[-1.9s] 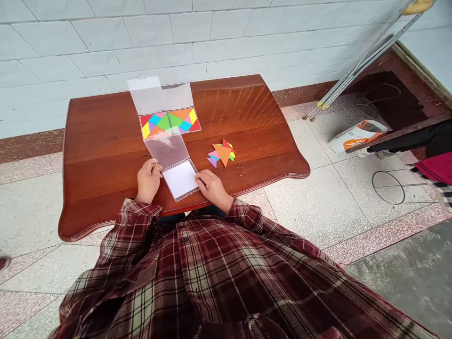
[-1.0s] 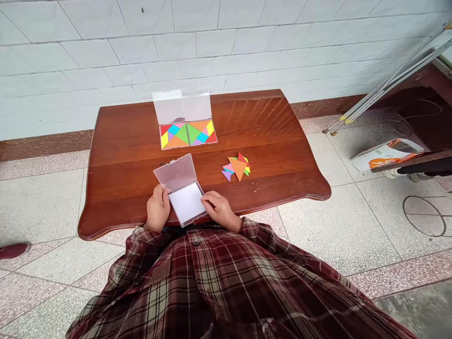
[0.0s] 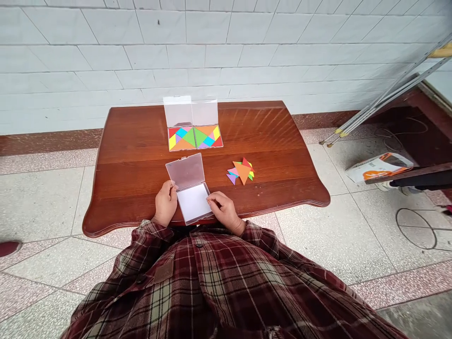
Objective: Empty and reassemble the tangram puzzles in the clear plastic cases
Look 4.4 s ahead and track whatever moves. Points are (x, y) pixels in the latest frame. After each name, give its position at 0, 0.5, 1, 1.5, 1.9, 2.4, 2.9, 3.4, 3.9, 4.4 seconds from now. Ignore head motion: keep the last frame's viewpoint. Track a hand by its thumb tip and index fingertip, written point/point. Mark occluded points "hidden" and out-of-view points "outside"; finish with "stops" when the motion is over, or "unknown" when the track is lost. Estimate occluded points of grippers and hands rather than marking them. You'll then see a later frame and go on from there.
red triangle piece: (245, 163) (245, 163) (245, 163) (245, 163) (245, 163) (243, 160) (201, 198) (186, 212) (188, 217) (188, 215)
large orange triangle piece: (243, 171) (243, 171) (241, 168) (254, 163) (263, 165) (267, 167) stops
right hand: (210, 201)/(206, 203) (249, 171)/(246, 169) (239, 173)/(245, 164) (257, 164)/(257, 162) (268, 166)/(271, 160) (241, 166)/(243, 161) (202, 197)/(198, 195) (193, 212)/(189, 206) (194, 217)/(191, 212) (192, 214)/(189, 211)

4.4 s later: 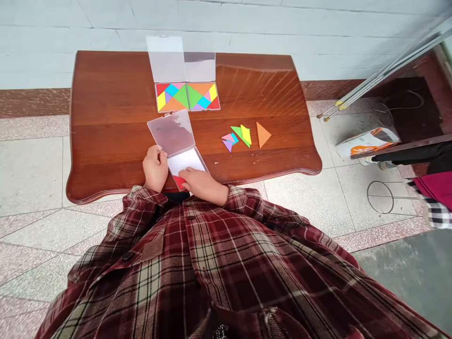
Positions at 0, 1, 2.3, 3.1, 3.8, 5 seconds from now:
red triangle piece: (179, 184) (190, 176) stops
large green triangle piece: (239, 133) (239, 133) (239, 133) (239, 133) (239, 133) (193, 151)
yellow parallelogram piece: (246, 134) (246, 134) (246, 134) (244, 132) (245, 123) (249, 126)
right hand: (183, 184)/(180, 180) (262, 133)/(263, 129) (257, 137)/(267, 133) (239, 139)/(244, 134) (241, 131)/(241, 125) (194, 151)/(201, 153)

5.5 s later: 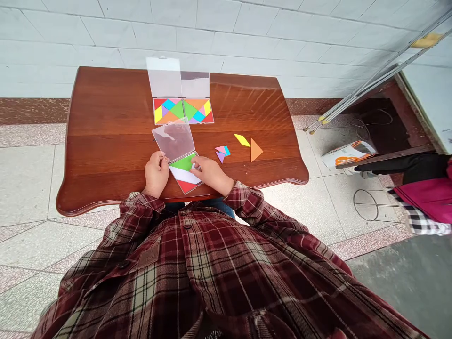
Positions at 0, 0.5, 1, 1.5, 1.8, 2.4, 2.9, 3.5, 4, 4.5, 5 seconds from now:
large orange triangle piece: (256, 150) (256, 150) (256, 150) (256, 148) (260, 151) (231, 156) (196, 162) (200, 164) stops
right hand: (193, 171)/(191, 164) (191, 171)/(187, 163) (222, 153)/(220, 148) (251, 156)/(260, 152) (262, 148)/(266, 147) (201, 166)/(197, 161) (195, 170)/(196, 167) (205, 166)/(203, 161) (244, 149)/(245, 145) (240, 145)/(243, 140) (242, 146)/(244, 144)

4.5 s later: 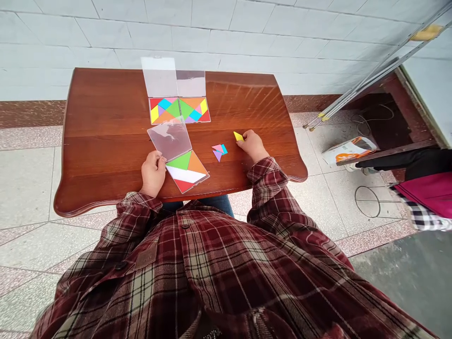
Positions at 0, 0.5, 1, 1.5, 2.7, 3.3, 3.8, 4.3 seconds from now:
yellow parallelogram piece: (238, 137) (238, 138) (184, 168) (174, 172) stops
right hand: (238, 144)/(241, 138) (240, 144)/(242, 142) (186, 175)/(185, 167) (177, 176)/(178, 170) (196, 164)/(191, 162) (220, 148)/(218, 144) (224, 152)/(219, 145) (228, 152)/(223, 148)

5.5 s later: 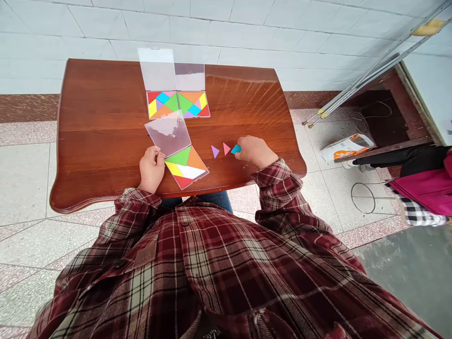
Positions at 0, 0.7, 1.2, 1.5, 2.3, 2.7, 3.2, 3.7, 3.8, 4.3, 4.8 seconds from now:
blue square piece: (236, 150) (191, 172) (191, 172) (190, 173) (190, 176) (190, 178) (190, 176) stops
right hand: (237, 153)/(238, 148) (193, 178)/(194, 170) (195, 177)/(194, 171) (192, 177)/(190, 169) (194, 175)/(187, 174) stops

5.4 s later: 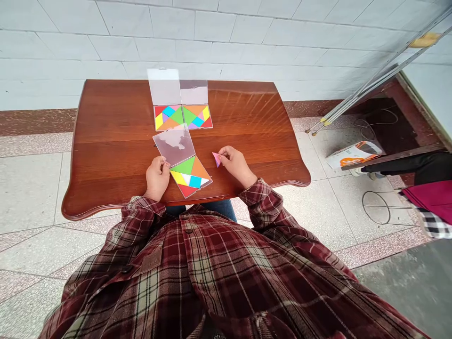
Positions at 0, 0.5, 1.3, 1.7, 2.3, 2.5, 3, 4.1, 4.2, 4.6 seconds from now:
small pink triangle piece: (217, 156) (193, 173) (187, 178) stops
small purple triangle piece: (218, 163) (218, 163) (218, 163) (218, 163) (218, 159) (218, 159) (211, 169) (205, 182) stops
right hand: (219, 157)/(219, 158) (195, 172)/(196, 172) (191, 176)/(191, 179) (205, 168)/(205, 171) (217, 164)/(220, 161) (218, 164)/(220, 160) (214, 168)/(211, 171) (207, 179)/(204, 180) (207, 176)/(205, 178) (217, 174)/(213, 172)

